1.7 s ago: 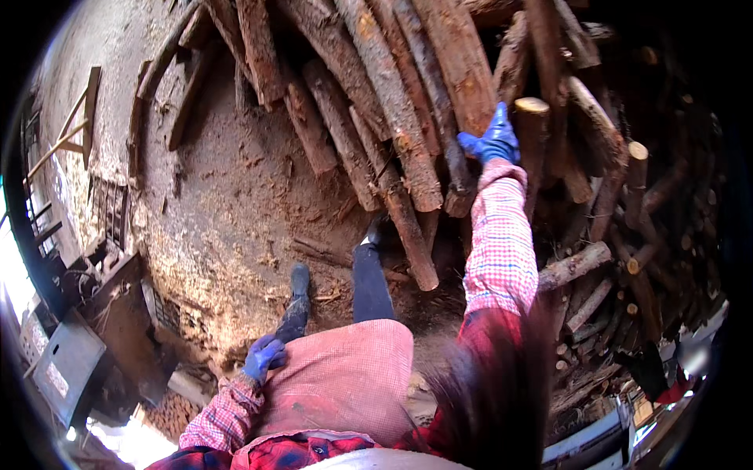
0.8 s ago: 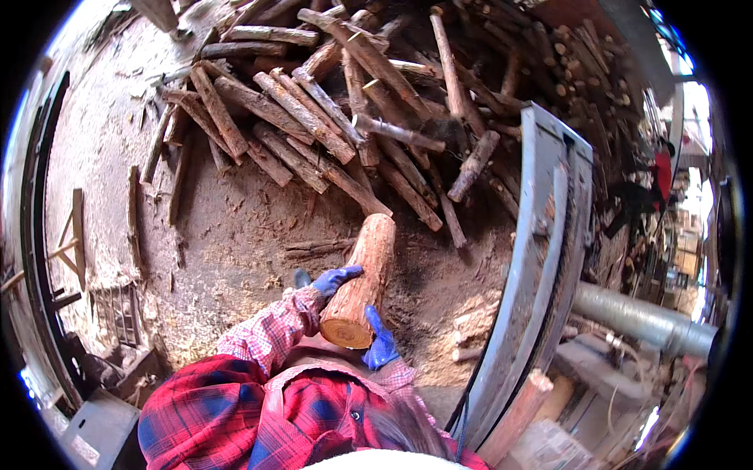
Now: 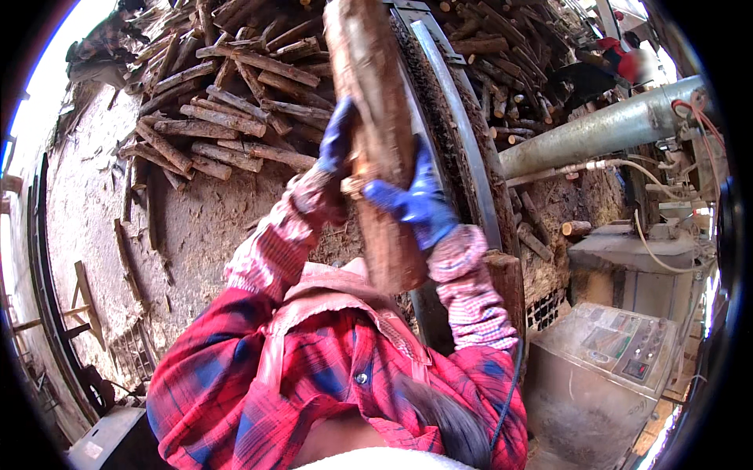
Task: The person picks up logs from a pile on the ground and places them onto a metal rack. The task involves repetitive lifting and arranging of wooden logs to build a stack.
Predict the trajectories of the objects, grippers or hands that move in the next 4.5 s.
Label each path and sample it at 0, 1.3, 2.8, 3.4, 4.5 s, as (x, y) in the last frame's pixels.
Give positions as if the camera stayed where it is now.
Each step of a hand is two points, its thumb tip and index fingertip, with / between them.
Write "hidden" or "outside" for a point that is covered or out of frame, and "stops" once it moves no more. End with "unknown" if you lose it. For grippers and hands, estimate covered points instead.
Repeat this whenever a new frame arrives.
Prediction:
thick reddish-brown log: (376, 141) (442, 161) hidden hidden hidden
thick rough-barked log: (196, 129) (196, 129) (201, 143) (212, 163) (469, 196)
left hand: (350, 103)/(374, 98) (217, 224)/(223, 230) (198, 150)/(206, 146) (218, 165)/(234, 171) (296, 210)/(285, 196)
right hand: (376, 189)/(408, 132) (250, 215)/(263, 202) (242, 143)/(250, 126) (224, 186)/(237, 183) (497, 241)/(526, 214)

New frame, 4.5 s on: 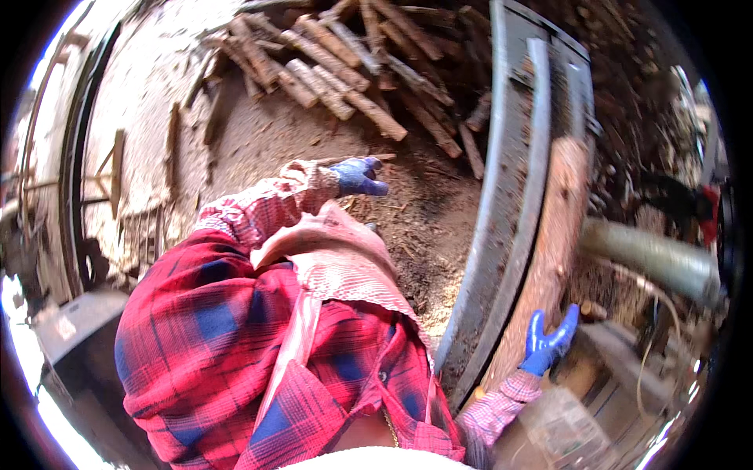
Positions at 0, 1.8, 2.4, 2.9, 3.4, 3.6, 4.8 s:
thick rough-barked log: (544, 264) hidden (499, 378) (499, 378) hidden hidden hidden
brown log with splintered end: (326, 59) (323, 81) (383, 80) (578, 241) (537, 260) stops
slim log with orange patches: hidden hidden hidden (402, 85) (402, 85) (402, 85) (404, 151)
left hand: (387, 191)/(377, 168) (316, 95)/(321, 100) (366, 82)/(379, 84) (452, 203)/(455, 184) (333, 205)/(328, 199) (297, 194)/(297, 197) (322, 171)/(327, 174)
right hand: (542, 313)/(576, 306) (333, 89)/(331, 97) (375, 116)/(389, 106) (551, 283)/(594, 266) (501, 225)/(533, 217) (384, 193)/(399, 177) (405, 170)/(403, 174)

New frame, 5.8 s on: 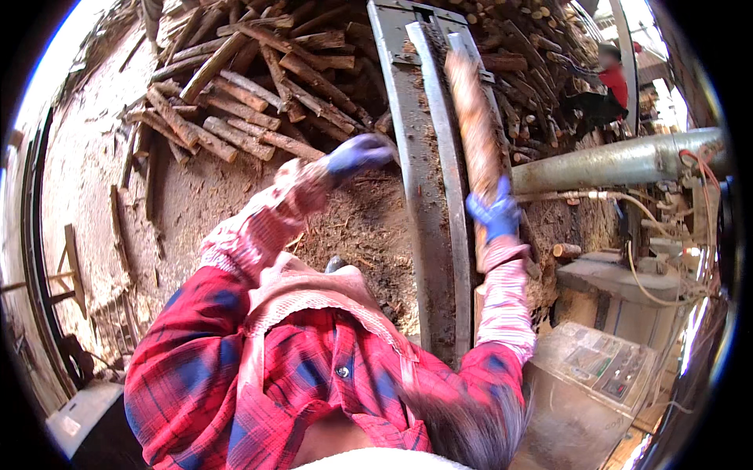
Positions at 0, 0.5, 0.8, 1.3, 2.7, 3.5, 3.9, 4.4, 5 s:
slim log with orange patches: (479, 147) (480, 163) (480, 163) (480, 163) (480, 163) hidden hidden hidden hidden
long slim knotty log: (277, 139) (277, 139) (277, 139) (269, 145) (521, 104) (482, 236) stops
short reddish flaky log: hidden hidden hidden hidden (195, 227) (195, 227) (214, 221) (201, 224) (232, 224)
left hand: (380, 155)/(381, 149) (219, 254)/(220, 262) (233, 264)/(234, 271) (257, 301)/(256, 309) (443, 104)/(428, 79) (236, 289)/(239, 297) (240, 232)/(228, 256) (215, 234)/(222, 234) (224, 255)/(254, 257)
right hand: (473, 195)/(507, 172) (340, 187)/(354, 160) (320, 206)/(331, 194) (298, 172)/(306, 162) (493, 124)/(530, 103) (322, 237)/(332, 208) (370, 279)/(377, 272) (327, 239)/(340, 237) (270, 224)/(250, 232)

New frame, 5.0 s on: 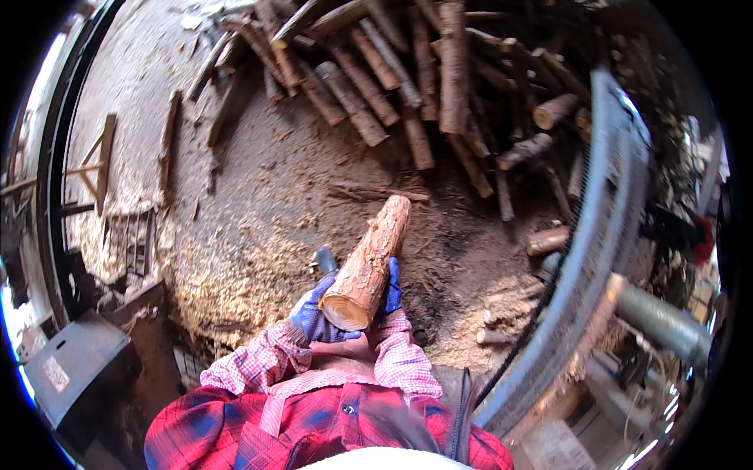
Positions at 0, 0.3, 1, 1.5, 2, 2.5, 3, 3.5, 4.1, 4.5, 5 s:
short reddish flaky log: (367, 261) (535, 270) (634, 250) (635, 270) (601, 322) stops
rough log with orange scar: (453, 65) (453, 65) (453, 65) (453, 65) (453, 65) (453, 65) (453, 65) (411, 83) (405, 194) (506, 234) (619, 287)
left hand: (329, 278)/(364, 290) (421, 300)/(433, 289) (440, 287)/(432, 269) (333, 244)/(329, 247) (279, 241)/(282, 246) (300, 237)/(296, 247) (316, 250)/(316, 255) (366, 234)/(367, 240) (392, 183)/(408, 193) (492, 205)/(501, 202) (569, 291)/(566, 248)
right hand: (397, 259)/(363, 252) (539, 274)/(509, 245) (610, 256)/(644, 241) (598, 262)/(623, 261) (433, 334)/(426, 331) (437, 293)/(435, 289) (436, 239)/(435, 245) (403, 104)/(420, 96) (416, 232)/(404, 229) (471, 319)/(479, 272) (588, 333)/(621, 319)

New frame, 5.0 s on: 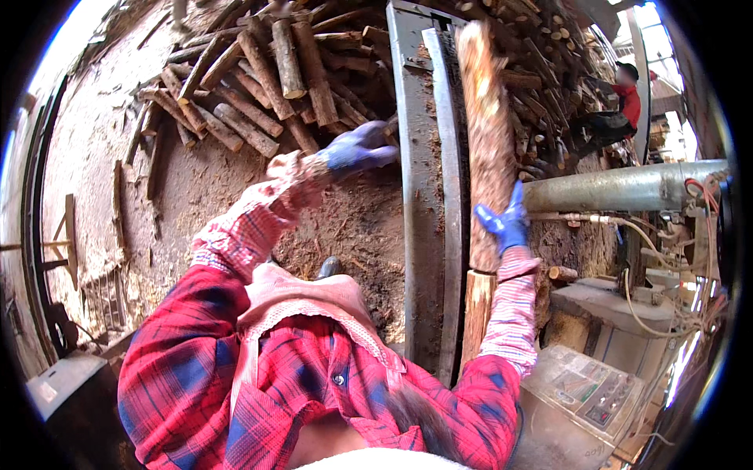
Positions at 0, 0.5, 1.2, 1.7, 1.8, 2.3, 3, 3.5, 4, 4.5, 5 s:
rough log with orange scar: (488, 147) (484, 165) (484, 165) (484, 165) (484, 165) (484, 165) (484, 165) hidden hidden hidden hidden
pale grey-brown log: (287, 59) (287, 59) (286, 64) (270, 115) (258, 146) (285, 122) (474, 121) (505, 172) (505, 172) hidden hidden
left hand: (387, 154)/(378, 130) (210, 272)/(208, 276) (234, 214)/(232, 219) (242, 147)/(247, 151) (249, 140)/(257, 142) (278, 128)/(278, 117) (286, 215)/(273, 196) (203, 252)/(200, 262) (209, 213)/(209, 217) (234, 215)/(232, 219) (248, 161)/(251, 168)
right hand: (481, 205)/(519, 178) (421, 167)/(458, 147) (277, 85)/(303, 70) (278, 120)/(275, 131) (272, 143)/(272, 150) (295, 143)/(284, 143) (471, 170)/(502, 139) (314, 178)/(330, 160) (267, 178)/(276, 173) (293, 125)/(295, 129) (326, 107)/(329, 105)

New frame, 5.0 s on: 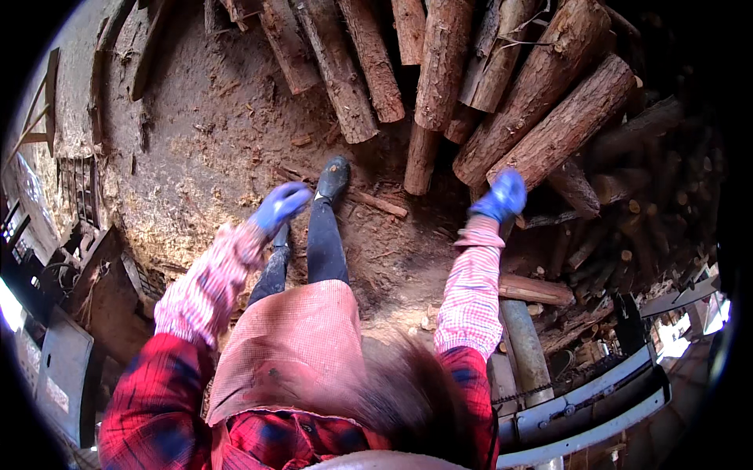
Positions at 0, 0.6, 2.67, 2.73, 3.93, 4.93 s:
long straight brown log: (444, 59) (371, 98) outside outside hidden hidden
thick dark red-barked log: (562, 123) (562, 123) (562, 123) (562, 123) (315, 336) (534, 394)
left hand: (309, 194)/(311, 189) (369, 88)/(373, 74) (223, 301)/(223, 301) (222, 302)/(221, 301) (328, 369)/(336, 361) (367, 447)/(378, 421)
right hand: (500, 183)/(508, 180) (331, 205)/(346, 182) (335, 373)/(366, 344) (355, 349)/(388, 320) (340, 340)/(316, 317) (478, 447)/(512, 451)

